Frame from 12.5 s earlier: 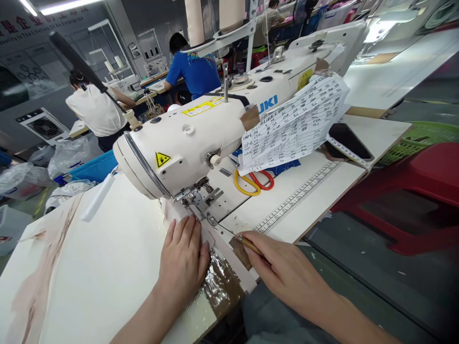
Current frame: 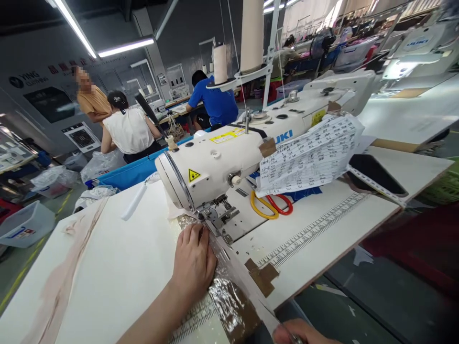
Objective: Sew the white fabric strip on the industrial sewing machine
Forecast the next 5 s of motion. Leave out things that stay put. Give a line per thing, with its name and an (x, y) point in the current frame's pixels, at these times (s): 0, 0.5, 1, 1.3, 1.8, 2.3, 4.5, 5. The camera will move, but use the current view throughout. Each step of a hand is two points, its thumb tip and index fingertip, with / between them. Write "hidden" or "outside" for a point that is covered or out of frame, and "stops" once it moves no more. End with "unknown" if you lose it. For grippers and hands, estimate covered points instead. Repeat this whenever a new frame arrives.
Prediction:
white fabric strip: (229, 263) (217, 250) (214, 255) (219, 254) (215, 249) (216, 249) (236, 268) (229, 267)
wooden-handled awl: hidden hidden hidden (224, 241) (218, 236) (218, 234) hidden hidden
left hand: (206, 245)/(210, 230) (194, 230)/(203, 232) (197, 222)/(200, 226) (200, 222)/(201, 227) (200, 222)/(200, 228) (200, 225)/(200, 225) (197, 247)/(212, 229) (191, 248)/(207, 230)

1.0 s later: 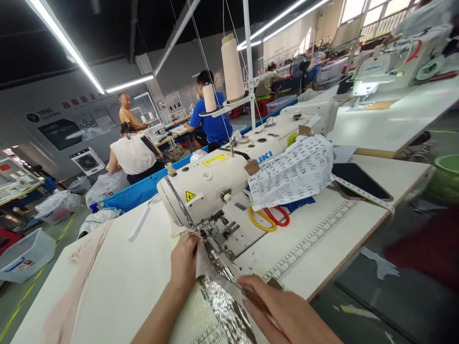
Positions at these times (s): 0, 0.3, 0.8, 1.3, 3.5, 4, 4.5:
white fabric strip: (219, 277) (223, 275) (220, 270) (220, 270) (242, 290) (236, 289) (254, 313)
wooden-handled awl: hidden (227, 260) (221, 255) (221, 254) hidden hidden (264, 300)
left hand: (200, 242)/(204, 246) (202, 241)/(204, 247) (203, 241)/(203, 248) (203, 245)/(203, 245) (201, 269)/(215, 249) (196, 270)/(210, 249) (199, 266)/(211, 248)

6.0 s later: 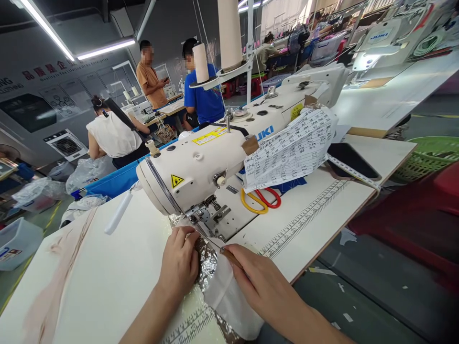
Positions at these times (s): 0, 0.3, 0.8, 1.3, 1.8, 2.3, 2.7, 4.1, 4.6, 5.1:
white fabric strip: (228, 291) (226, 290) (212, 286) (211, 279) (205, 269) (204, 267) (203, 267) (211, 280) (224, 292) (228, 296)
wooden-handled awl: (224, 250) (221, 249) (217, 265) (216, 251) (215, 241) (212, 239) (213, 239) (225, 259) (251, 299) (247, 293)
left hand: (189, 245)/(202, 236) (188, 247)/(199, 231) (192, 241)/(199, 228) (187, 229)/(195, 229) (188, 228)/(195, 229) (189, 228)/(194, 229) (189, 227)/(194, 228) (187, 236)/(200, 232) (195, 248)/(205, 233) (199, 251)/(205, 232)
right hand: (235, 259)/(222, 261) (233, 258)/(219, 256) (229, 272)/(212, 265) unknown

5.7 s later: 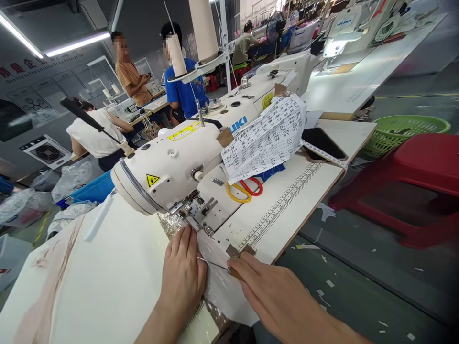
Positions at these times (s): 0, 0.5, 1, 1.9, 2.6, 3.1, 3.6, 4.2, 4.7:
white fabric strip: (219, 282) (217, 279) (207, 266) (210, 251) (170, 226) (166, 224) (162, 220) stops
wooden-handled awl: (229, 270) (222, 265) (212, 253) (233, 239) (236, 240) (234, 239) (218, 258) (197, 248) hidden
left hand: (195, 254)/(199, 229) (196, 254)/(200, 231) (186, 242)/(187, 223) (198, 250)/(198, 232) (198, 253)/(198, 233) (198, 254)/(197, 232) (192, 244)/(192, 227) (186, 242)/(191, 225) (180, 238)/(185, 223)
right hand: (254, 280)/(230, 270) (245, 275)/(226, 275) (231, 262)/(212, 258) (237, 244)/(228, 243) (239, 246)/(230, 243) (237, 246)/(228, 239) (216, 256)/(204, 257) (203, 251)/(196, 254) (205, 253)/(193, 246)

